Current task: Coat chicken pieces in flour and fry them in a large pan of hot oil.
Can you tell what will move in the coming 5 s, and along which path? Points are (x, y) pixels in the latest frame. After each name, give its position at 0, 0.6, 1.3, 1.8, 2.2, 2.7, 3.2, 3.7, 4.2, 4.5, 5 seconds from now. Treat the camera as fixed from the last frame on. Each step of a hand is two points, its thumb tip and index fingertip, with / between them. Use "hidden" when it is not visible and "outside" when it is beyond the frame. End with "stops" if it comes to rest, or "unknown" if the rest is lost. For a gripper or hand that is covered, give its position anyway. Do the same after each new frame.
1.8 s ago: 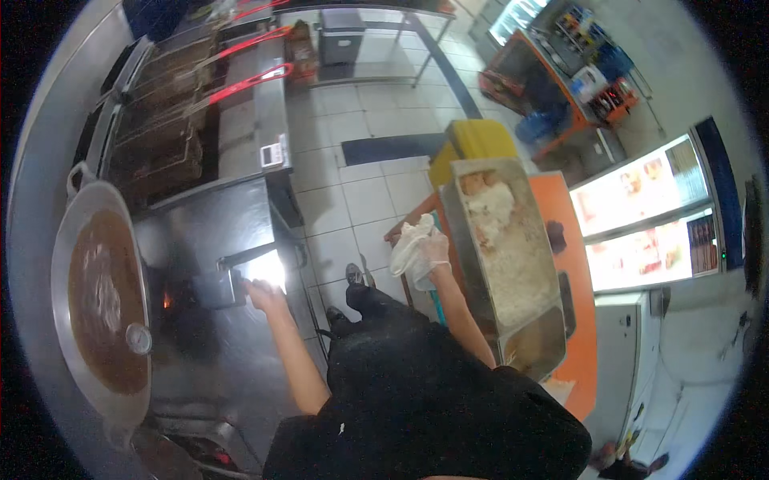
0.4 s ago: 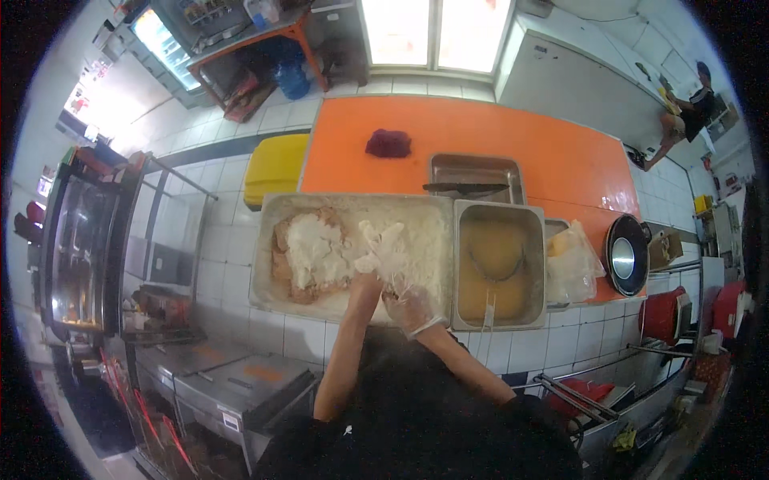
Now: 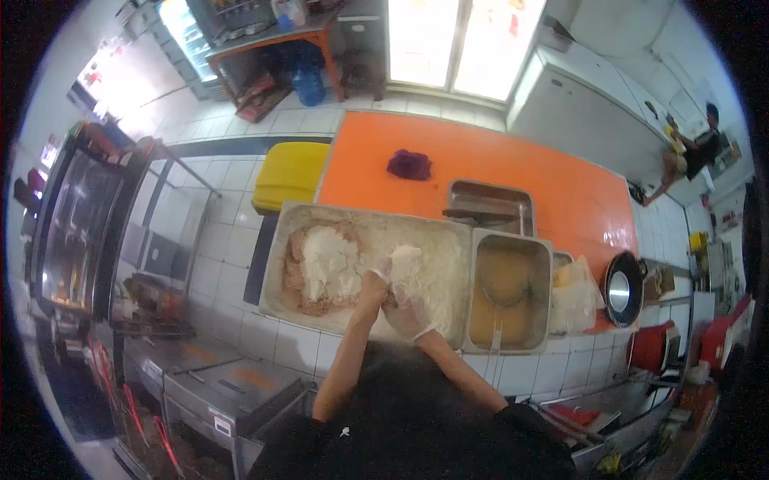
pile of chicken pieces: (322, 266) (322, 266) (322, 266) (322, 266) (322, 266) (322, 266) (322, 266) (329, 261) (337, 263) (351, 265) (352, 264)
left hand: (389, 265)/(393, 268) (346, 258)/(363, 244) (385, 296)/(383, 282) (365, 267)/(389, 257) (384, 275)/(389, 272) (407, 256)/(403, 252) (395, 314)/(392, 314) (314, 260)/(299, 245) (339, 253)/(319, 252) (339, 259)/(334, 251) (322, 273)/(316, 281)
right hand: (389, 294)/(392, 286) (402, 298)/(410, 291) (398, 273)/(399, 262) (373, 316)/(371, 304) (408, 270)/(393, 273) (424, 272)/(428, 254) (399, 300)/(399, 300) (356, 247)/(360, 234) (350, 251)/(355, 256) (385, 280)/(390, 273) (368, 244)/(377, 236)

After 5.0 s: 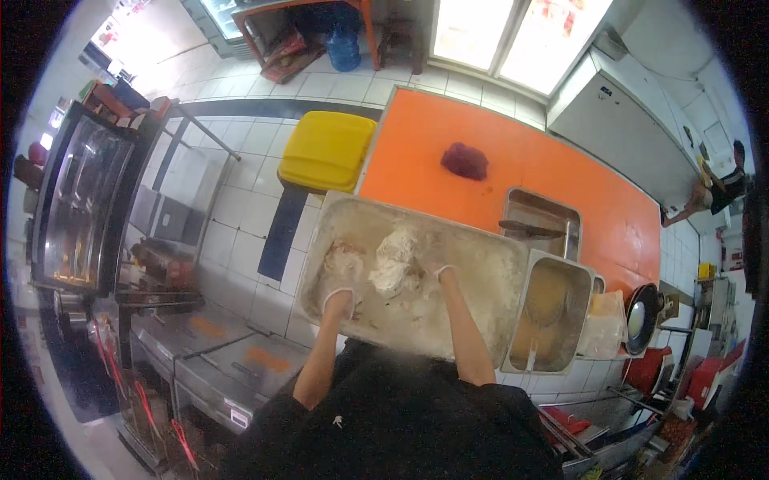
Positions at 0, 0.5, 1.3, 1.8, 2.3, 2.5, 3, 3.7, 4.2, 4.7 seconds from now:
pile of chicken pieces: (392, 264) (402, 267) (411, 274) (404, 276) (398, 275) (410, 266) (401, 264) (404, 273) (403, 272) (394, 268)
left hand: (362, 276)/(352, 282) (373, 277)/(371, 263) (373, 260)/(370, 245) (373, 266)/(379, 263) (343, 275)/(345, 265) (396, 286)/(382, 281) (355, 220)/(357, 222) (358, 256)/(352, 239) (383, 243)/(390, 245) (383, 250)/(382, 247)
right hand: (409, 242)/(417, 232) (440, 275)/(441, 269) (450, 292)/(458, 281) (424, 288)/(425, 276) (451, 301)/(456, 284) (434, 297)/(436, 283) (455, 260)/(458, 244) (452, 281)/(466, 278) (440, 275)/(429, 271) (413, 258)/(409, 252)

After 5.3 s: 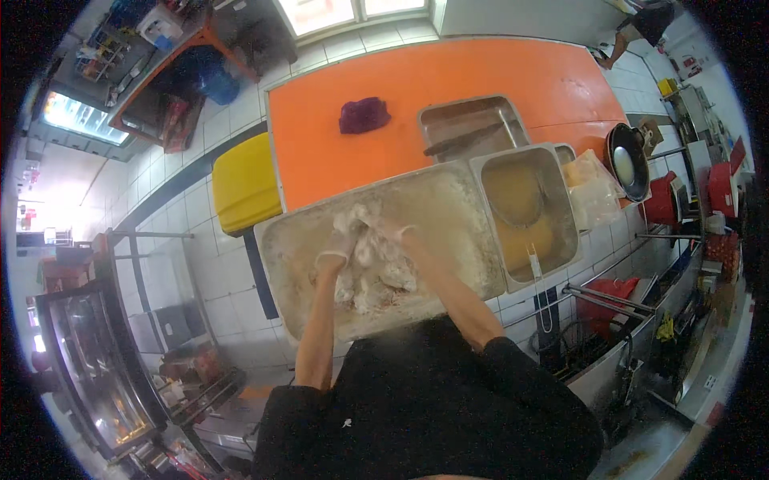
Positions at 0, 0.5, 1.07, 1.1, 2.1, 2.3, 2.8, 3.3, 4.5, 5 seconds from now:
left hand: (355, 222)/(344, 227) (335, 266)/(332, 264) (339, 228)/(331, 232) (341, 227)/(331, 232) (314, 254)/(317, 262) (318, 273)/(309, 277) (336, 272)/(336, 269) (332, 291)/(333, 287) (346, 254)/(348, 256) (341, 237)/(351, 240)
right hand: (364, 212)/(366, 209) (371, 240)/(372, 224) (361, 221)/(365, 211) (360, 221)/(364, 212) (425, 247)/(431, 236) (424, 244)/(437, 233) (373, 262)/(373, 256) (416, 254)/(420, 247) (423, 235)/(423, 221) (374, 233)/(376, 220)

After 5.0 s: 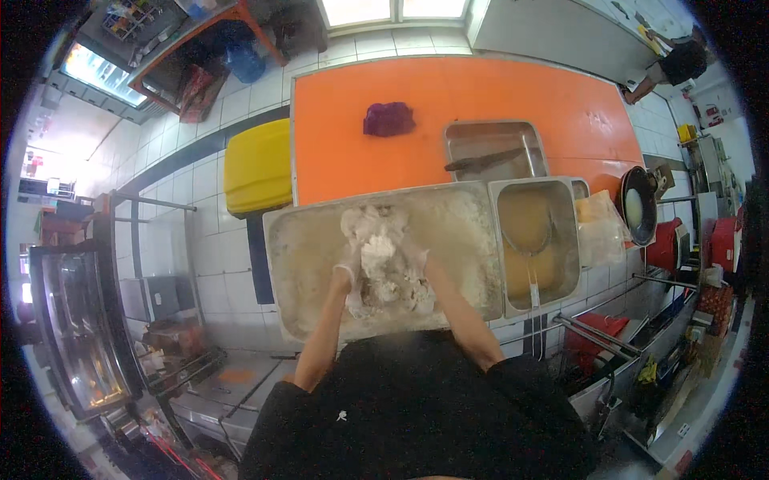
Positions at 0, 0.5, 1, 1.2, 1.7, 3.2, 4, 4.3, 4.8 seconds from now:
pile of chicken pieces: (382, 256) (397, 260) (389, 265) (388, 263) (380, 258) (386, 262) (377, 255) (378, 252) (392, 254)
left hand: (359, 234)/(366, 238) (368, 261)/(358, 254) (344, 262)/(346, 256) (334, 263)/(331, 257) (323, 263)/(327, 261) (339, 266)/(334, 261) (337, 284)/(335, 273) (349, 259)/(356, 258) (353, 259)/(354, 257)
right hand: (390, 236)/(395, 224) (432, 265)/(434, 260) (444, 240)/(437, 236) (444, 266)/(448, 266) (426, 252)/(416, 244) (434, 238)/(442, 240) (416, 268)/(416, 261) (410, 254)/(400, 249) (411, 265)/(409, 258)

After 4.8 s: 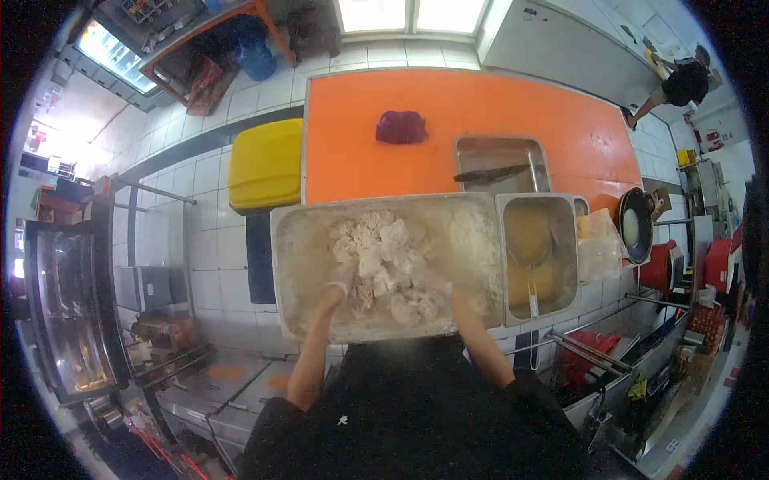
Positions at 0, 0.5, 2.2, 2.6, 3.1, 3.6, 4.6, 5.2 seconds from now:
left hand: (345, 267)/(346, 265) (317, 253)/(316, 250) (322, 237)/(344, 228) (321, 226)/(317, 226) (370, 238)/(360, 228) (351, 250)/(340, 233) (356, 258)/(359, 249) (350, 246)/(367, 243)
right hand: (403, 272)/(401, 266) (431, 248)/(435, 237) (332, 295)/(335, 280) (414, 255)/(417, 242) (384, 221)/(390, 221) (399, 252)/(406, 246) (406, 262)/(405, 247) (402, 260)/(400, 250)

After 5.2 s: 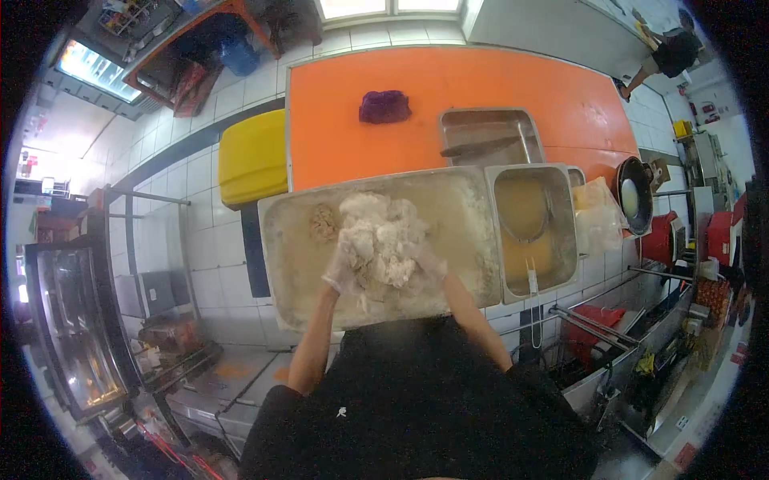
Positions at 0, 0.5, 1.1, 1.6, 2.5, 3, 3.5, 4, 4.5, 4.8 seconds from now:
left hand: (342, 230)/(359, 225) (358, 255)/(355, 252) (345, 227)/(336, 210) (356, 232)/(346, 221) (362, 240)/(357, 232) (343, 263)/(332, 254) (365, 257)/(350, 241) (334, 230)/(326, 218) (354, 219)/(341, 208) (363, 231)/(343, 210)
right hand: (395, 240)/(394, 231) (408, 279)/(415, 274) (440, 242)/(448, 240) (421, 266)/(424, 255) (414, 245)/(412, 226) (410, 245)/(418, 242) (401, 241)/(400, 230) (383, 226)/(377, 207) (382, 224)/(381, 211) (421, 241)/(411, 233)

